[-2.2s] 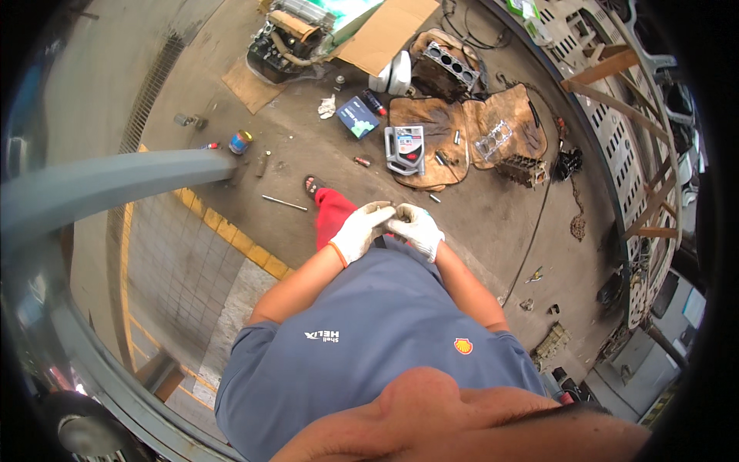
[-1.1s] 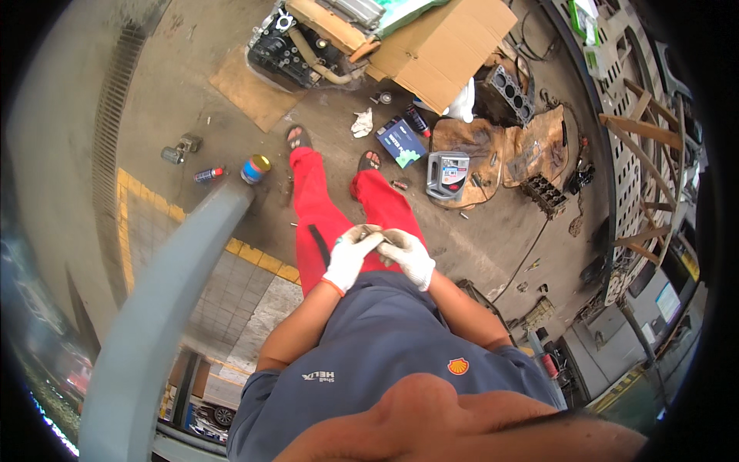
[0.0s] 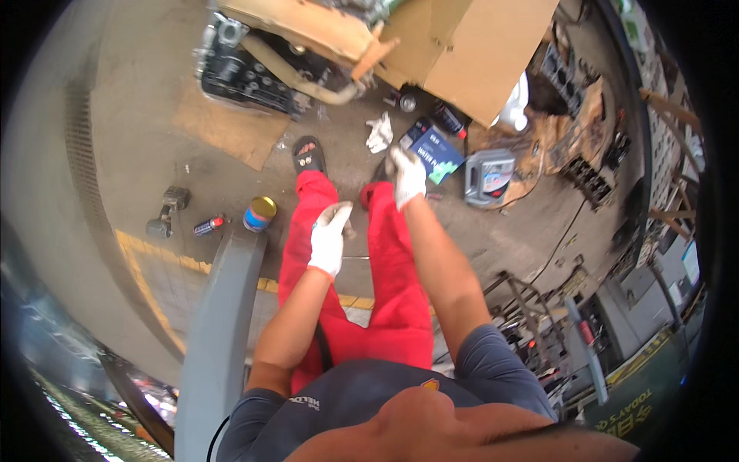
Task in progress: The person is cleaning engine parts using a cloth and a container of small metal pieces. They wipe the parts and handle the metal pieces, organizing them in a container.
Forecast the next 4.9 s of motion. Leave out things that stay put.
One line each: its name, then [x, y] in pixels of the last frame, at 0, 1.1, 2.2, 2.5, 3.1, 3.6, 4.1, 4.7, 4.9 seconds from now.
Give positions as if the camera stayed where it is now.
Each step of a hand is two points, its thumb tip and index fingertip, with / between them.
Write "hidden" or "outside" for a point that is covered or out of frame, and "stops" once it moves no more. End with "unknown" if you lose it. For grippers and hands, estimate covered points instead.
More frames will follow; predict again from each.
long steel bolt: hidden [375, 95] [369, 86] [376, 94] [364, 190] hidden hidden hidden hidden
steel bolt: hidden hidden hidden hidden hidden [365, 187] [374, 93] [371, 86] [371, 87]
left hand: [345, 206]/[349, 203] [364, 198]/[369, 199] [365, 199]/[371, 198] [350, 187]/[359, 183] [344, 183]/[352, 179] [345, 183]/[346, 177] [344, 185]/[345, 181] stops
right hand: [396, 150]/[393, 148] [380, 104]/[380, 101] [375, 89]/[369, 86] [380, 99]/[377, 96] [368, 194]/[369, 192] [359, 187]/[358, 184] [379, 102]/[377, 100] [373, 89]/[369, 85] [373, 89]/[368, 83]

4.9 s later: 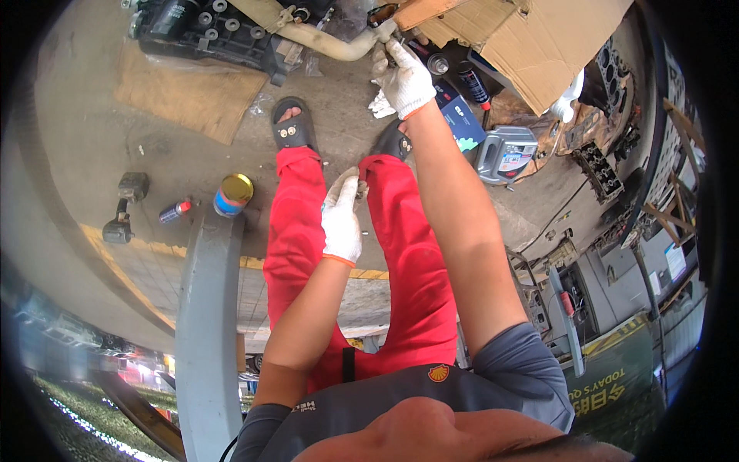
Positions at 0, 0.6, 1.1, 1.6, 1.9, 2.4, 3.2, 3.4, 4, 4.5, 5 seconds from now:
left hand: [350, 179]/[353, 171] [343, 176]/[347, 169] [401, 304]/[405, 296] [368, 452]/[364, 426] [505, 416]/[501, 399] [526, 377]/[525, 366] [588, 335]/[589, 324] [603, 323]/[605, 313] [623, 306]/[625, 299] [663, 273]/[663, 264] [681, 269]/[680, 259]
right hand: [392, 43]/[384, 34] [402, 115]/[400, 110] [406, 323]/[396, 302] [487, 381]/[474, 377] [489, 378]/[481, 370] [486, 364]/[489, 353] [495, 321]/[495, 313] [509, 298]/[506, 292] [561, 274]/[559, 268] [592, 259]/[588, 252] [598, 244]/[595, 240]

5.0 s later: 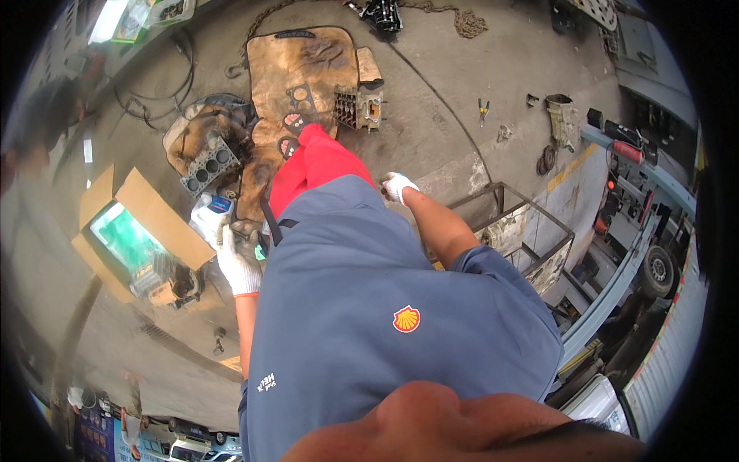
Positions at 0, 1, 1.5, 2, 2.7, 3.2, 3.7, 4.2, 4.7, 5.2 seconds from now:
white plastic tub of bolts: [171, 10] [171, 10] [171, 10] [171, 10] [171, 10] [183, 13] [201, 17] [196, 15] [181, 14] [174, 14]
handful of metal bolts: hidden hidden hidden [180, 105] [123, 55] [152, 51] [171, 39] [174, 39] [169, 39] [170, 43]
left hand: [225, 227]/[226, 217] [211, 227]/[213, 217] [194, 177]/[192, 172] [165, 104]/[167, 99] [115, 56]/[121, 49] [147, 52]/[152, 51] [166, 41]/[173, 39] [169, 41]/[176, 39] [166, 40]/[171, 40] [168, 44]/[171, 43]
right hand: [380, 184]/[377, 184] [371, 175]/[368, 175] [372, 163]/[374, 161] [348, 39]/[342, 40] outside [197, 12]/[204, 9] [217, 19]/[221, 18] [202, 20]/[208, 22] [188, 17]/[193, 16] [183, 10]/[184, 6]

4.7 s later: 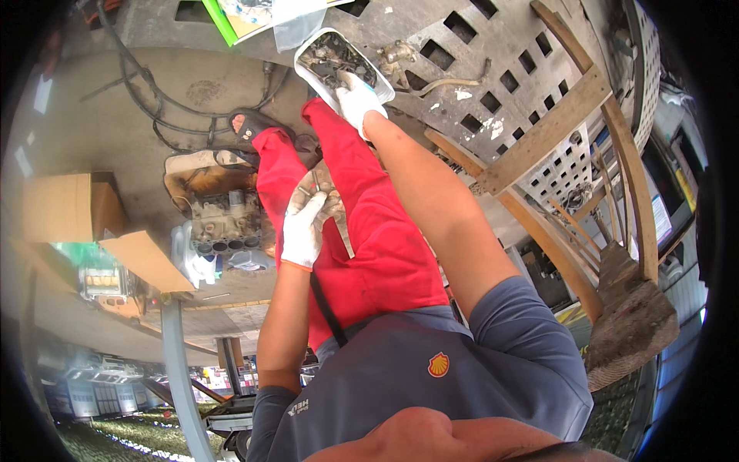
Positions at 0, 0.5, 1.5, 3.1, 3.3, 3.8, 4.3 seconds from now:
handful of metal bolts: [320, 188] [317, 197] [320, 203] [346, 179] [348, 176] [349, 173] [341, 176]
few short metal bolts: hidden hidden hidden [388, 179] [388, 183] [386, 178] [373, 147]
left hand: [319, 195]/[315, 174] [318, 206]/[312, 183] [321, 205]/[316, 182] [328, 169]/[351, 165] [328, 165]/[353, 162] [327, 160]/[355, 158] [339, 170]/[346, 161]
right hand: [341, 89]/[341, 74] [349, 72]/[351, 50] [361, 79]/[364, 68] [402, 176]/[384, 162] [410, 168]/[385, 161] [398, 178]/[384, 164] [383, 149]/[372, 138]

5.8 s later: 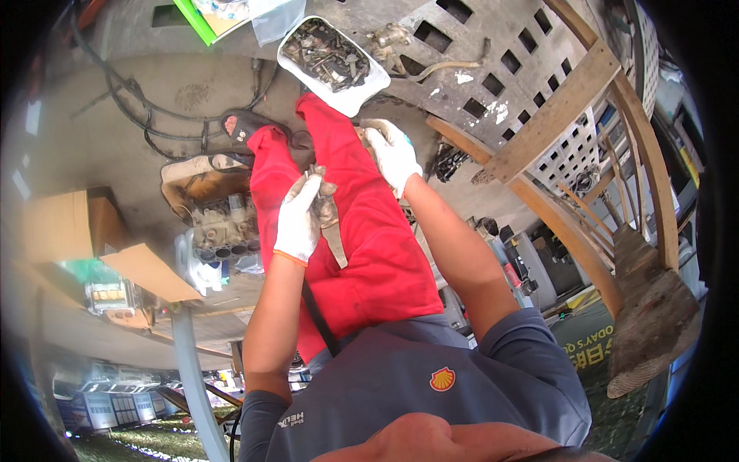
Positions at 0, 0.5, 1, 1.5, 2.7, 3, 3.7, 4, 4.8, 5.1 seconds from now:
handful of metal bolts: [315, 178] [314, 178] [304, 179] [310, 178] [315, 172] [319, 171] [328, 173] [329, 173] [325, 189] [321, 188]
few short metal bolts: hidden hidden hidden hidden [359, 156] [359, 160] [365, 165] [355, 171] hidden hidden
left hand: [312, 180]/[320, 171] [307, 175]/[315, 166] [296, 174]/[305, 165] [299, 175]/[312, 165] [308, 175]/[318, 163] [307, 173]/[320, 161] [316, 178]/[329, 163] [327, 182]/[335, 166] [336, 195]/[338, 179] [328, 188]/[331, 182]
right hand: [368, 133]/[361, 125] [367, 149]/[361, 142] [375, 138]/[369, 128] [376, 101]/[367, 90] [386, 132]/[351, 131] [369, 158]/[353, 139] [369, 168]/[356, 151] [350, 175]/[342, 160] [332, 188]/[324, 168] [344, 107]/[338, 101]

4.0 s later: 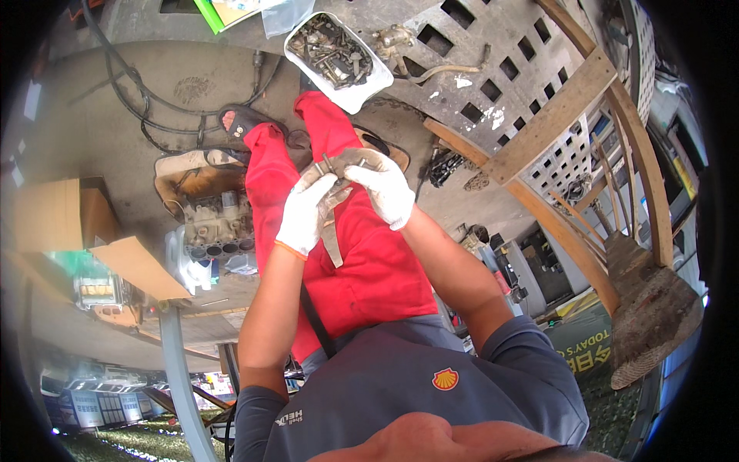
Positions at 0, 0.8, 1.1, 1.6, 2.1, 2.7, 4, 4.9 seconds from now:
white plastic tub of bolts: [336, 60] [336, 60] [336, 60] [335, 59] [338, 54] [339, 51] [319, 78] hidden
handful of metal bolts: [328, 169] [323, 185] [319, 184] [315, 144] [338, 113] [344, 112] hidden hidden
left hand: [327, 177]/[335, 162] [334, 191]/[336, 175] [326, 184]/[329, 178] [316, 137]/[319, 131] [348, 111]/[347, 105] [354, 111]/[350, 100] [238, 266]/[236, 257] [299, 307]/[299, 292]
right hand: [349, 171]/[341, 155] [331, 184]/[323, 163] [345, 103]/[340, 98] [348, 94]/[347, 94] [358, 96]/[355, 90] [360, 94]/[355, 87] [402, 130]/[404, 114] unknown

